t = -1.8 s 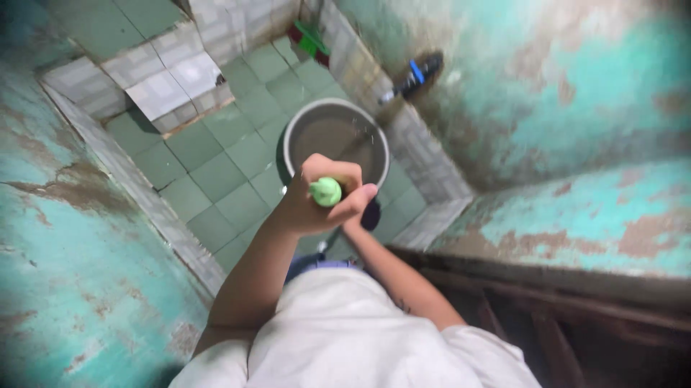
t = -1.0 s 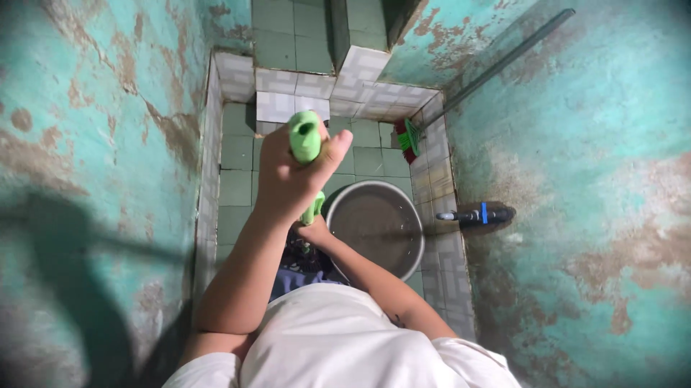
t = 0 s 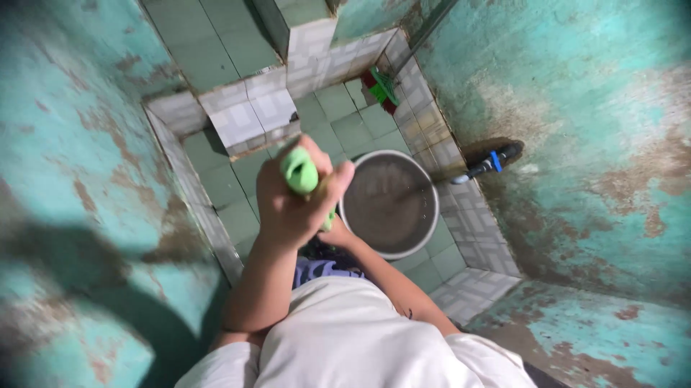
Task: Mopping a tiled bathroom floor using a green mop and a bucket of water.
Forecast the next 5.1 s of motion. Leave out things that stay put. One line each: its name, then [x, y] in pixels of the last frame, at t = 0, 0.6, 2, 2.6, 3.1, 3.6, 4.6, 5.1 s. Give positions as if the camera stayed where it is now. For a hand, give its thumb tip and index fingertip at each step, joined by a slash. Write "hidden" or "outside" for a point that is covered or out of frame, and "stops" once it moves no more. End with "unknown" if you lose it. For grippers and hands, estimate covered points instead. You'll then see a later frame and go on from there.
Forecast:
green-handled mop with black head: [322, 213] [302, 197] [369, 102] [265, 219] [338, 248] [372, 296] outside [398, 371]
left hand: [347, 168]/[322, 186] [330, 167]/[294, 158] [404, 78]/[383, 87] [276, 191]/[250, 209] [389, 258]/[358, 288] [464, 342]/[446, 355] outside outside
right hand: [307, 220]/[307, 200] [312, 144]/[317, 150] [359, 97]/[359, 103] [294, 131]/[298, 140] [323, 164]/[329, 170] [318, 231]/[326, 233] [352, 359]/[349, 355] [332, 322]/[340, 315]

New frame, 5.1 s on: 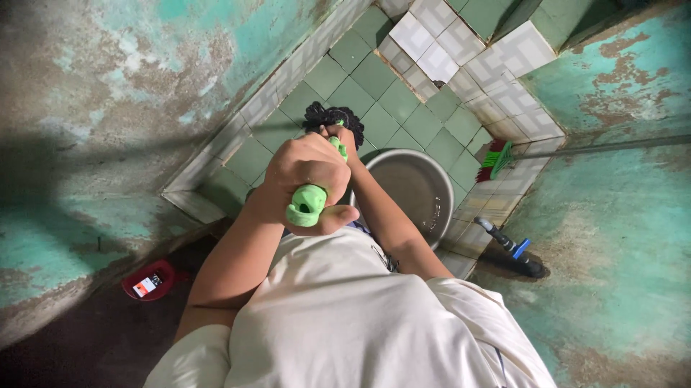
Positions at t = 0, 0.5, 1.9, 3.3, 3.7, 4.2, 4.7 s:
green-handled mop with black head: [337, 149] [371, 105] [498, 50] outside [514, 11] [493, 75] [451, 140]
left hand: [356, 212]/[319, 198] [412, 141]/[382, 125] outside outside outside outside/[675, 2] [624, 33]/[635, 50]
right hand: [318, 127]/[323, 138] [348, 93]/[362, 105] [474, 75]/[472, 87] [502, 45]/[499, 51] [435, 64]/[434, 70] [422, 107]/[419, 111] [394, 185]/[385, 175]

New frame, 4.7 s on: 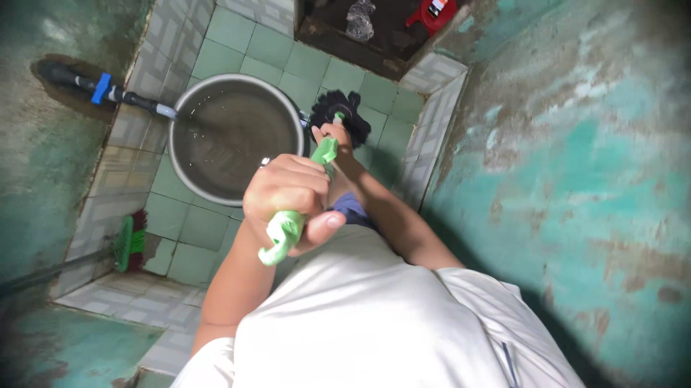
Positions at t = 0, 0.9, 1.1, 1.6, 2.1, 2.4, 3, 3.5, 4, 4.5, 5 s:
green-handled mop with black head: [325, 152] [242, 22] [208, 52] [270, 106] [327, 146] [264, 145] [239, 67] outside [313, 74] [448, 148] [458, 138]
left hand: [342, 213]/[298, 218] outside/[263, 11] outside/[168, 45] [191, 62]/[188, 102] [282, 156]/[266, 176] [218, 180]/[189, 207] [241, 62]/[222, 86] outside [360, 63]/[370, 71] [660, 142]/[630, 174] [592, 26]/[608, 48]
right hand: [311, 129]/[321, 138] [221, 38]/[232, 38] [212, 63]/[225, 57] [317, 114]/[313, 105] [336, 134]/[348, 138] [276, 131]/[288, 134] [234, 70]/[244, 70] [230, 33]/[240, 23] [287, 81]/[283, 70] [389, 154]/[383, 157] [422, 174]/[410, 168]

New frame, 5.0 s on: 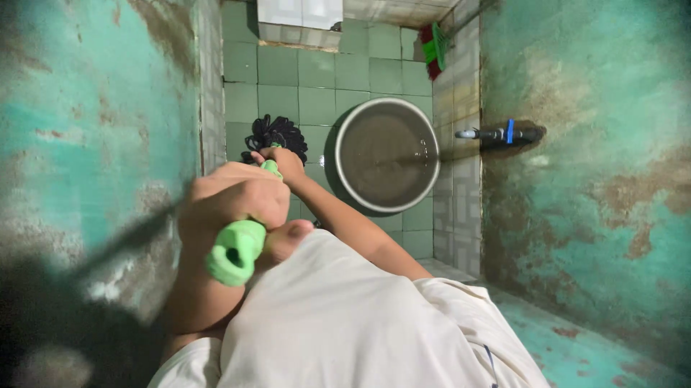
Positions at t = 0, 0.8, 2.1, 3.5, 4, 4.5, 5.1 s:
green-handled mop with black head: [270, 169] [240, 75] outside [357, 23] [322, 129] [355, 112] [413, 154]
left hand: [310, 223]/[265, 222] outside/[151, 6] outside outside [376, 14]/[375, 12] [455, 38]/[446, 35] [502, 94]/[516, 66]
right hand: [250, 155]/[261, 162] [249, 86]/[259, 96] [410, 5]/[408, 11] [347, 102]/[330, 102] [312, 185]/[303, 182] [316, 155]/[305, 150] [384, 189]/[374, 184]

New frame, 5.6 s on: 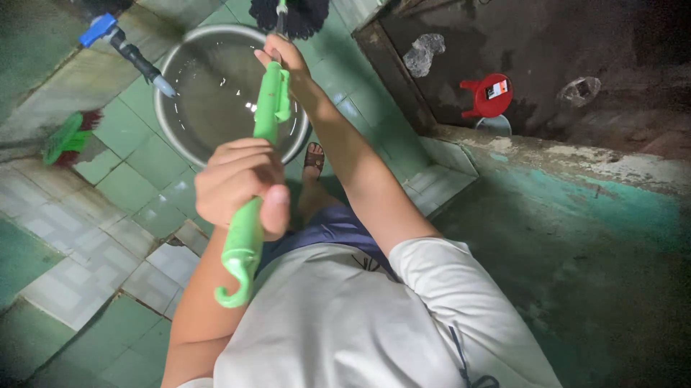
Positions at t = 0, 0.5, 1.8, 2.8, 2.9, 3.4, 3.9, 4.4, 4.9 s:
green-handled mop with black head: [273, 97] [249, 87] [316, 264] [279, 273] [291, 263] [255, 279] outside outside [70, 359]
left hand: [283, 177]/[269, 193] [139, 148]/[140, 153] [252, 373]/[240, 369] [172, 379]/[182, 355] [195, 341]/[201, 322] [121, 383]/[129, 369] outside outside outside
right hand: [257, 52]/[272, 56] [258, 64]/[276, 67] [337, 212]/[346, 219] [303, 226]/[319, 233] [319, 231]/[327, 238] [289, 231]/[300, 239] [190, 312]/[213, 296] [163, 311]/[178, 294] [109, 281]/[91, 277]

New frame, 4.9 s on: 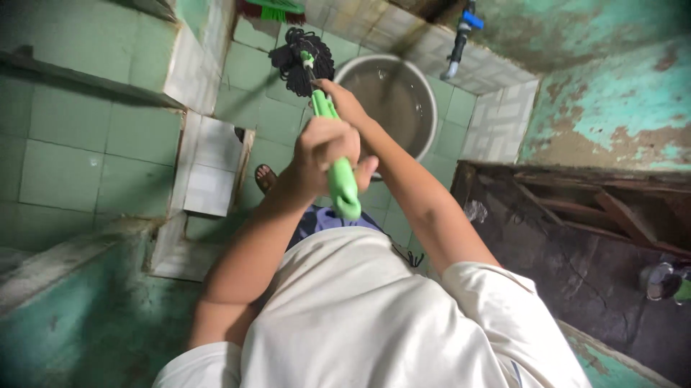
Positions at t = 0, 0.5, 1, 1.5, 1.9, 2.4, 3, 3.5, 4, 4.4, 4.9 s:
green-handled mop with black head: [323, 108] [235, 93] [257, 144] [309, 151] [337, 158] [357, 320] [377, 355] [344, 230] [312, 135] [242, 109] [285, 97]
left hand: [376, 162]/[345, 159] [214, 108]/[183, 126] [331, 189]/[288, 195] [322, 196]/[316, 215] [364, 199]/[365, 214] outside outside [396, 299]/[394, 309] [352, 169]/[343, 188] [209, 130]/[216, 142] outside/[272, 34]
right hand: [318, 101]/[312, 85] [239, 98]/[250, 90] [241, 155]/[256, 144] [298, 146]/[290, 135] [314, 142]/[315, 132] [332, 274]/[327, 262] [327, 306]/[338, 289] [304, 202]/[313, 194] [293, 109]/[290, 106] [232, 94]/[252, 90] [280, 116]/[281, 116]

